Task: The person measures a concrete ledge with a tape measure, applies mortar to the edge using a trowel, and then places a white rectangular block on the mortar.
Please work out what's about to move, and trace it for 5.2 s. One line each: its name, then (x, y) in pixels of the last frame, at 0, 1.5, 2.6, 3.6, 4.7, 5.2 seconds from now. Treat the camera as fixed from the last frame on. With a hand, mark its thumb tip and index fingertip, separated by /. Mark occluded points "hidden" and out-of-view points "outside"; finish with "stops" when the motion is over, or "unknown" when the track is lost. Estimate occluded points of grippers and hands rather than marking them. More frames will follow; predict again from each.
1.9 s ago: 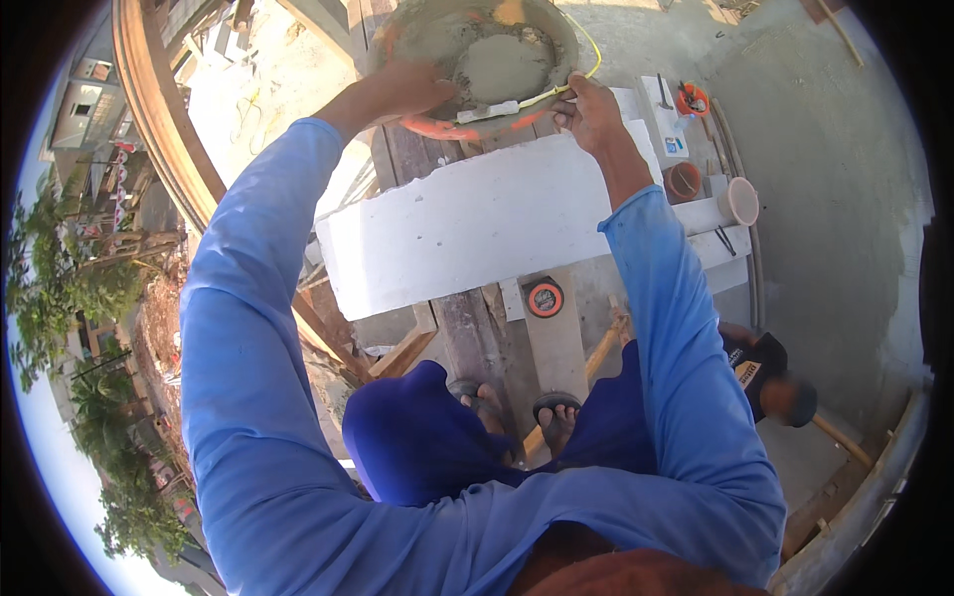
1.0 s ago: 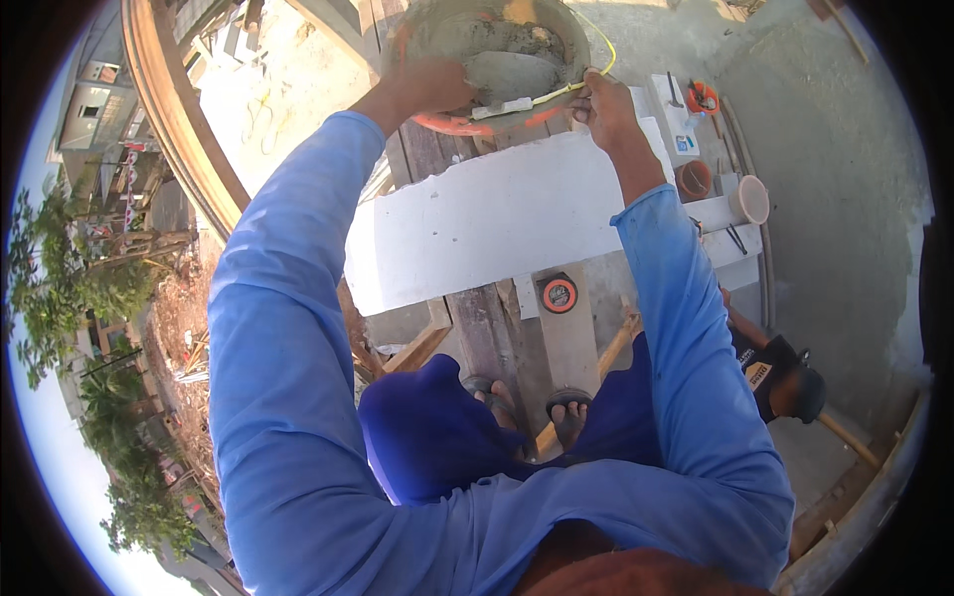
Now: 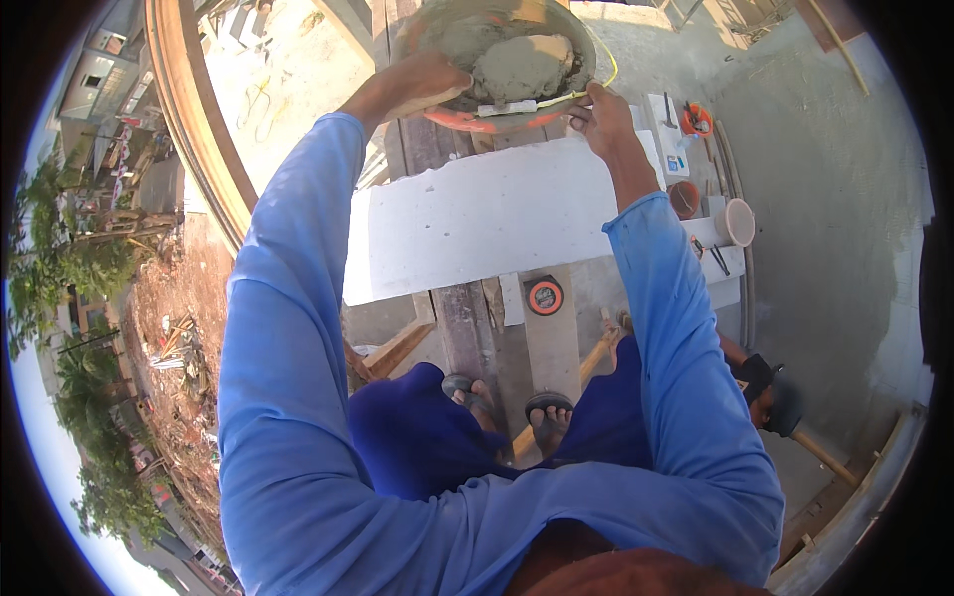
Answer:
metal trowel with wooden handle: (499, 72) (319, 354) (347, 379) (309, 396) (351, 149) (492, 57)
left hand: (459, 87)/(454, 92) (352, 377)/(332, 381) (373, 397)/(369, 399) (324, 425)/(337, 425) (323, 223)/(307, 200) (467, 68)/(458, 67)
right hand: (590, 82)/(580, 87) (624, 56)/(605, 62) (622, 57)/(605, 64) (619, 66)/(606, 70) (586, 77)/(577, 81) (584, 82)/(574, 88)

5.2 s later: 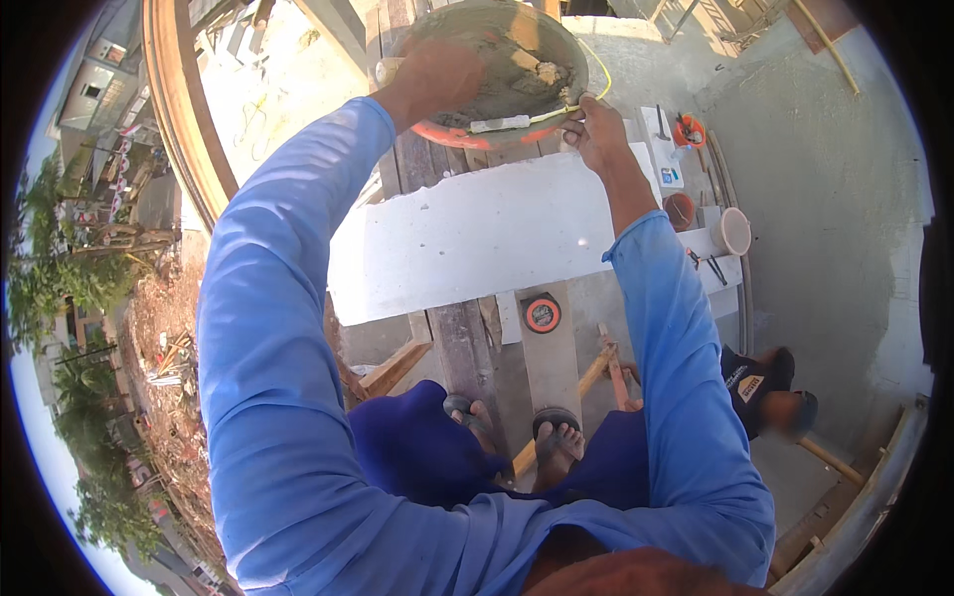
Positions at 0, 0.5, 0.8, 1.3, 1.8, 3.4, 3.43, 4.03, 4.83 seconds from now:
metal trowel with wooden handle: (492, 72) (492, 89) (435, 34) (476, 83) (455, 66) (492, 93) (492, 93) (484, 92) (452, 35)
left hand: (467, 83)/(458, 82) (453, 93)/(450, 87) (404, 48)/(399, 48) (443, 99)/(438, 85) (427, 40)/(420, 36) (428, 123)/(437, 119) (428, 125)/(437, 120) (456, 99)/(437, 103) (427, 57)/(413, 56)

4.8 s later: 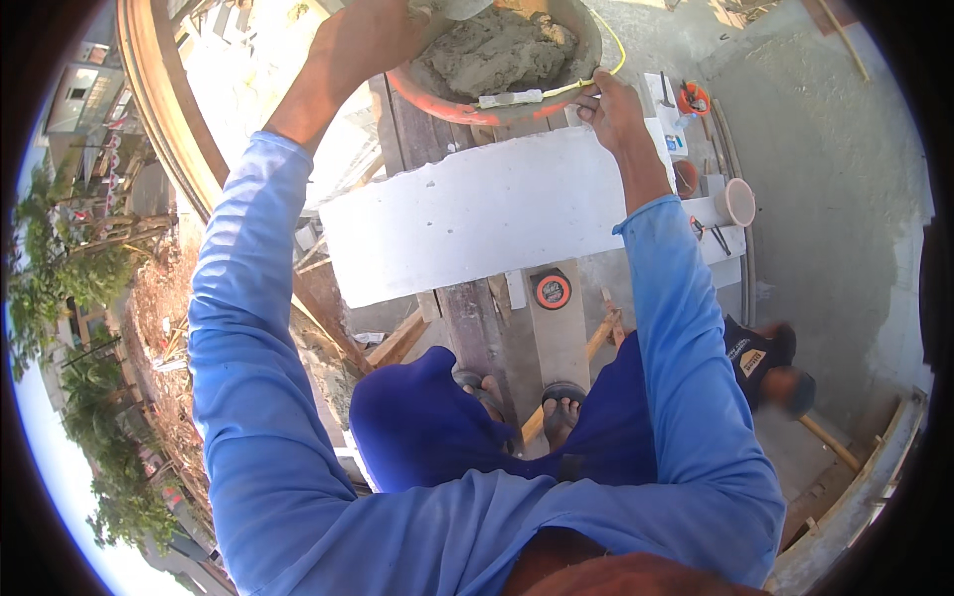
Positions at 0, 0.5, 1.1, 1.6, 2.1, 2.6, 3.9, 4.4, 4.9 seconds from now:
metal trowel with wooden handle: (450, 7) (412, 18) (490, 70) (388, 147) (344, 408) (319, 363) (332, 395) (309, 362) (334, 367)
left hand: (424, 32)/(409, 31) (378, 40)/(364, 36) (465, 75)/(440, 78) (370, 218)/(366, 206) (371, 436)/(361, 427) (352, 384)/(337, 381) (347, 417)/(362, 403) (329, 378)/(346, 370) (364, 391)/(370, 389)
right hand: (598, 72)/(588, 80) (595, 69)/(585, 74) (596, 72)/(587, 78) (611, 64)/(599, 71) (628, 41)/(607, 47) (628, 37)/(611, 46) (624, 44)/(607, 50) (626, 42)/(607, 49) (615, 31)/(601, 40)

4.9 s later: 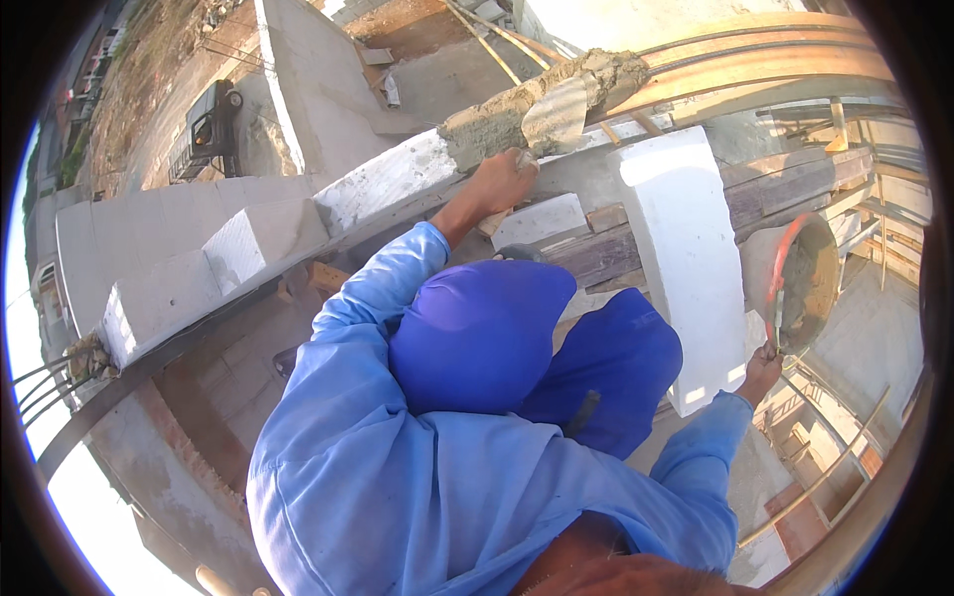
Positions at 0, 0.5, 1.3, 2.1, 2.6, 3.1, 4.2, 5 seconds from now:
metal trowel with wooden handle: (547, 128) (523, 145) (743, 160) (806, 290) (808, 259) (782, 292) (588, 67) (595, 101)
left hand: (529, 168)/(515, 166) (503, 188)/(488, 183) (682, 169)/(697, 138) (797, 263)/(796, 250) (809, 243)/(809, 229) (786, 274)/(783, 261) (566, 110)/(560, 84) (571, 149)/(555, 130)

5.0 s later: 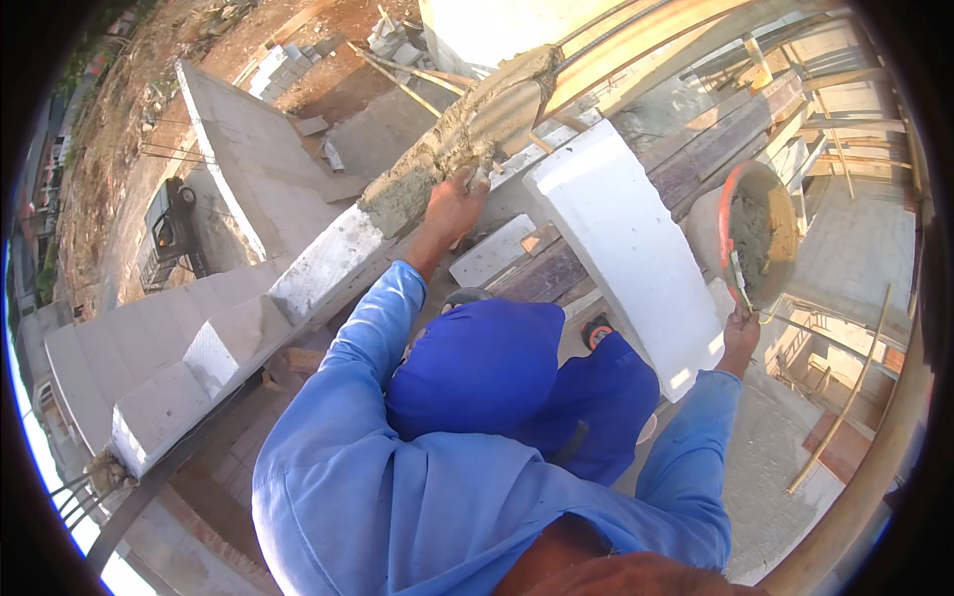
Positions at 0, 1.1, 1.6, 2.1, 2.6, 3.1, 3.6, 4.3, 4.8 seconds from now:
metal trowel with wooden handle: (495, 131) (440, 110) (391, 139) (404, 185) (439, 188) (420, 195) (400, 202) (404, 228) (477, 181)
left hand: (484, 187)/(467, 171) (408, 149)/(403, 155) (376, 143)/(371, 158) (378, 220)/(364, 203) (433, 239)/(415, 233) (418, 238)/(417, 245) (401, 227)/(406, 241) (397, 278)/(387, 272) (441, 235)/(430, 206)
right hand: (757, 313)/(749, 302) (756, 312)/(748, 306) (747, 310)/(739, 300) (751, 312)/(744, 303) (757, 314)/(749, 302) (761, 313)/(752, 301) (758, 309)/(749, 298) (761, 319)/(754, 307) (736, 364)/(732, 362)

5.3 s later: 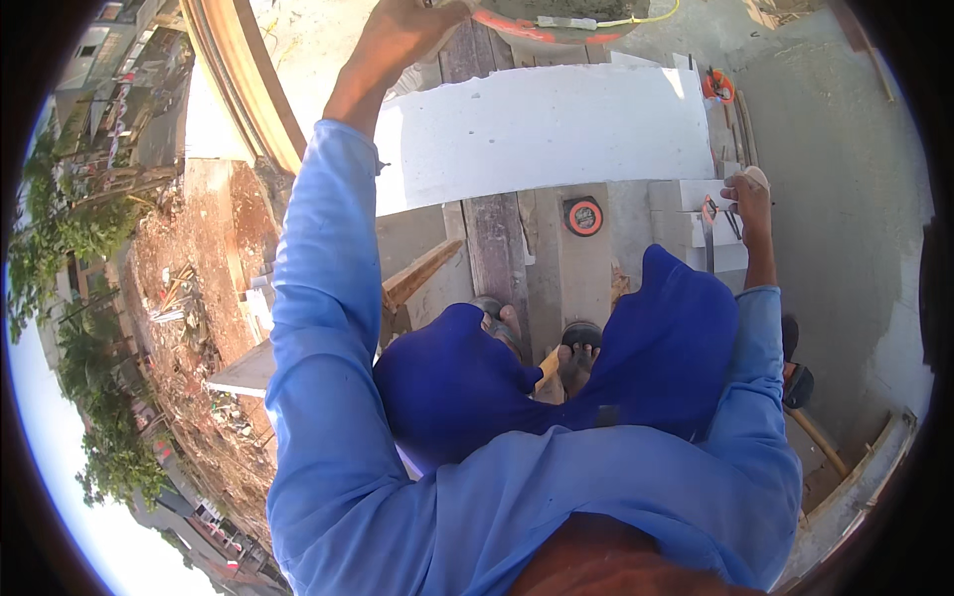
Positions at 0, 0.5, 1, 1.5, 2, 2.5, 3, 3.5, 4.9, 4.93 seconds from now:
metal trowel with wooden handle: (455, 4) hidden hidden hidden (497, 15) stops
orange and black tape measure: (583, 216) (583, 216) (583, 216) (569, 214) (454, 256) (366, 280) (284, 281) (177, 343) (183, 337) (198, 334)
left hand: (455, 12)/(442, 10) (534, 244)/(529, 235) (441, 165)/(427, 150) (488, 194)/(477, 177) (448, 262)/(440, 238) (378, 352)/(363, 345) (366, 464)/(364, 458) (375, 375)/(372, 369) (371, 444)/(365, 443) (371, 452)/(364, 451)
right hand: (734, 175)/(724, 175) (683, 197)/(689, 211) (665, 224)/(681, 221) (584, 238)/(571, 199) (489, 267)/(439, 233) (403, 268)/(362, 268) (331, 199)/(299, 225) (164, 406)/(165, 414) (196, 267)/(181, 302) (210, 249)/(192, 285)

